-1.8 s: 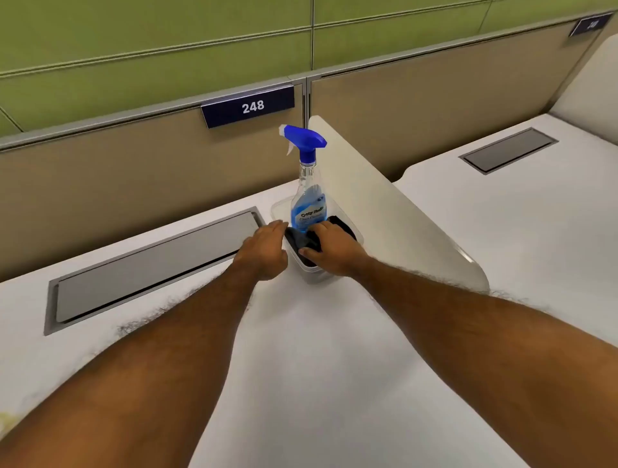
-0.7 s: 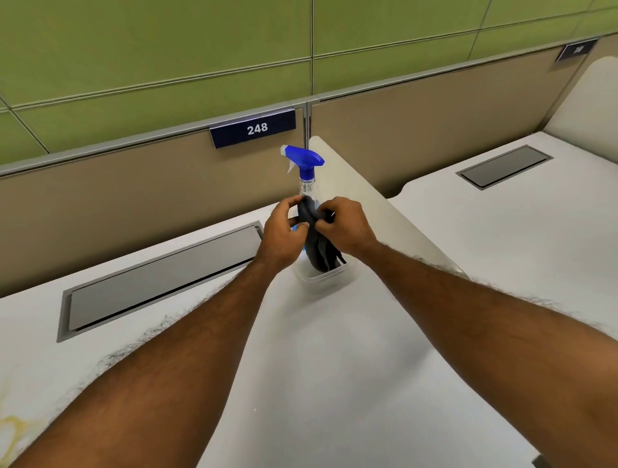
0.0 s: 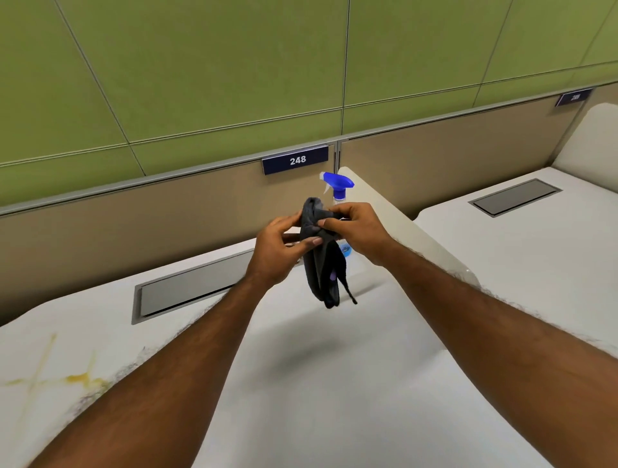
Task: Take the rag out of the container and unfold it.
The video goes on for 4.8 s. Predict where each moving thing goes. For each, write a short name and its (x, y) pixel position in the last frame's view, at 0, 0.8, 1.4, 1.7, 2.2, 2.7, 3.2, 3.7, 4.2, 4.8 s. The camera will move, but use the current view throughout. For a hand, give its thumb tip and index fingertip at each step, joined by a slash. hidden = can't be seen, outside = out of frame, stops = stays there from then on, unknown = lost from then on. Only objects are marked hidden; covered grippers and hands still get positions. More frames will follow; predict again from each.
dark grey and purple rag: (323, 255) (281, 286) (277, 281) (266, 276) (256, 263) (249, 261) (254, 275) (258, 276) (262, 275) (277, 281)
left hand: (319, 239)/(311, 213) (234, 251)/(232, 244) (264, 235)/(263, 219) (259, 226)/(257, 211) (248, 210)/(245, 196) (239, 203)/(231, 186) (209, 221)/(205, 207) (208, 228)/(212, 216) (192, 234)/(186, 218) (208, 254)/(220, 244)
right hand: (322, 219)/(317, 216) (309, 243)/(304, 244) (285, 261)/(286, 243) (296, 270)/(301, 265) (287, 305)/(297, 279) (265, 304)/(280, 288) (301, 264)/(307, 262) (311, 254)/(313, 249) (308, 237)/(302, 215) (300, 232)/(295, 237)

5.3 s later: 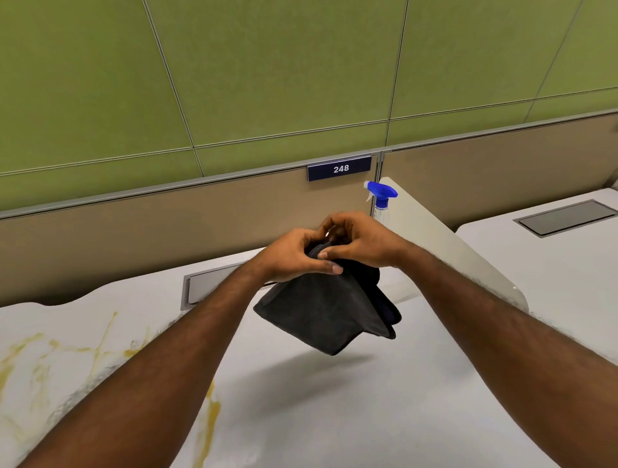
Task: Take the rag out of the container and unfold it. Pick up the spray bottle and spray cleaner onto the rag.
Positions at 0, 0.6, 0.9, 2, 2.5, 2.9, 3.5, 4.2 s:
dark grey and purple rag: (325, 301) (320, 281) (319, 266) (299, 262) (291, 254) (286, 255) stops
spray bottle with blue nozzle: (380, 212) (380, 212) (380, 212) (380, 212) (372, 207) (385, 180) (376, 301) (397, 334)
left hand: (342, 268)/(338, 258) (326, 235)/(323, 237) (319, 231)/(319, 232) (282, 226)/(286, 194) (276, 220)/(278, 191) (269, 217)/(272, 189) (261, 217)/(263, 187) (262, 215)/(263, 183)
right hand: (319, 252)/(317, 238) (354, 220)/(361, 212) (333, 256)/(337, 223) (373, 232)/(394, 214) (364, 217)/(372, 211) (380, 189)/(387, 172) (352, 311)/(351, 283) (369, 336)/(367, 308)

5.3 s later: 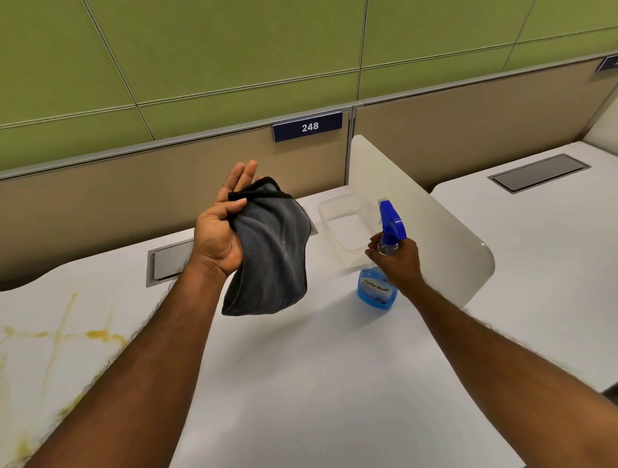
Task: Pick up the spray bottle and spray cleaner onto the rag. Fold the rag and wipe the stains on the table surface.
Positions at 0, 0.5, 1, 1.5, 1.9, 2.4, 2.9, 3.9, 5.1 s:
dark grey and purple rag: (267, 248) (265, 278) (226, 337) (134, 362) (73, 376) (73, 362) (128, 400) (152, 398) (139, 413)
left hand: (246, 205)/(248, 170) (254, 237)/(263, 199) (215, 294)/(236, 251) (84, 344)/(84, 304) (5, 354)/(18, 308) (14, 400)/(36, 363) outside/(96, 435) (109, 415)/(86, 388) outside
right hand: (367, 251)/(375, 240) (374, 305)/(397, 285) (245, 318)/(243, 285) (147, 351)/(149, 327) (112, 348)/(103, 340) (129, 355)/(120, 351) (176, 440)/(168, 430) (133, 343)/(125, 324) (194, 418)/(201, 422)

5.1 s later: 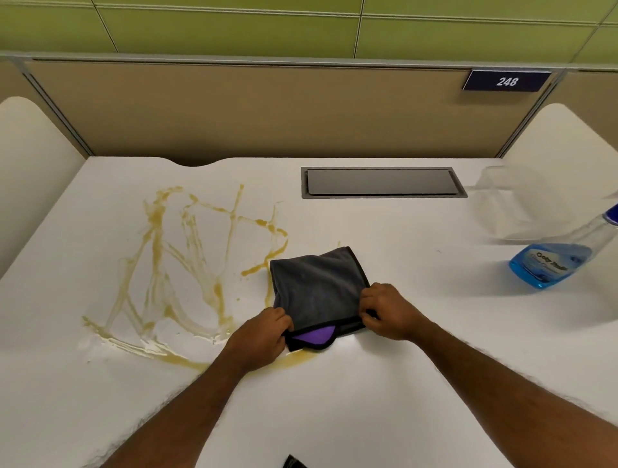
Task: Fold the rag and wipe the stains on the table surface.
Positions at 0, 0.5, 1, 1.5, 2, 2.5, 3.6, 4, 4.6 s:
dark grey and purple rag: (320, 294) (319, 298) (320, 279) (331, 286) (324, 307) (338, 326) (305, 341) (258, 338) (221, 334)
left hand: (284, 332)/(290, 327) (287, 317)/(283, 300) (264, 313)/(257, 286) (258, 313)/(251, 291) (257, 312)/(252, 291) (260, 314)/(252, 292) (226, 319)/(232, 298) (177, 327)/(186, 306) (131, 338)/(135, 317)
right hand: (364, 314)/(368, 320) (296, 297)/(307, 267) (288, 284)/(304, 253) (300, 292)/(317, 264) (293, 326)/(308, 286) (311, 348)/(318, 306) (280, 346)/(295, 315) (231, 343)/(250, 312) (189, 347)/(211, 310)

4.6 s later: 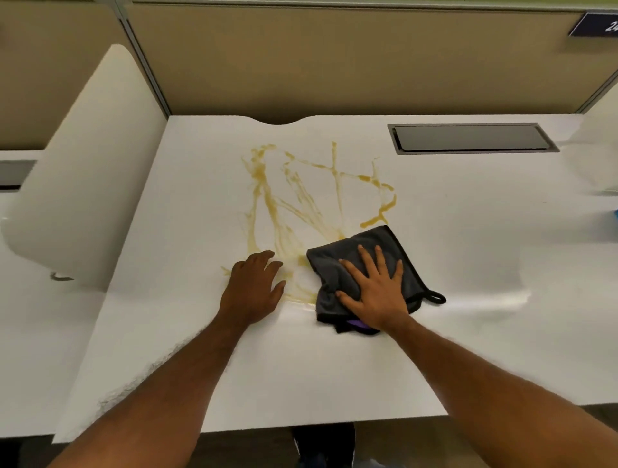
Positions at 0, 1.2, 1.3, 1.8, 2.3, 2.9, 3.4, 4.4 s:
dark grey and purple rag: (364, 279) (324, 274) (305, 281) (314, 274) (307, 271) (306, 260) (288, 262) (271, 270)
left hand: (281, 283)/(277, 266) (219, 284)/(220, 259) (217, 283)/(220, 260) (208, 276)/(214, 255) (213, 274)/(215, 249) (206, 276)/(202, 248) (206, 275)/(203, 248) (202, 271)/(202, 250)
right hand: (337, 291)/(345, 259) (288, 274)/(315, 249) (274, 293)/(291, 260) (283, 278)/(306, 251) (260, 282)/(293, 247) (268, 267)/(291, 238) (244, 266)/(272, 236) (241, 291)/(250, 259)

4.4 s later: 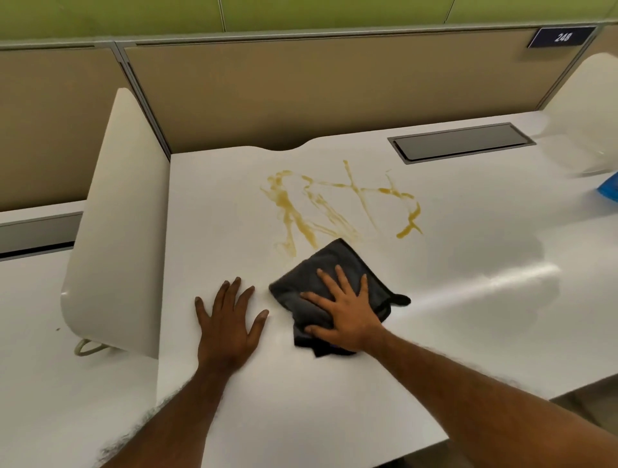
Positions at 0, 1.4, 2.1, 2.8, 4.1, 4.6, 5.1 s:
dark grey and purple rag: (331, 296) (378, 249) (345, 238) (333, 227) (321, 219) (332, 199) (340, 192)
left hand: (262, 312)/(250, 289) (277, 290)/(268, 269) (276, 289)/(268, 267) (276, 289)/(268, 267) (268, 237)/(253, 220) (268, 236)/(253, 220) (271, 229)/(251, 213)
right hand: (308, 325)/(305, 289) (344, 255)/(356, 232) (314, 249)/(325, 225) (305, 236)/(314, 216) (297, 239)/(300, 214) (314, 212)/(320, 192) (310, 198)/(325, 181)

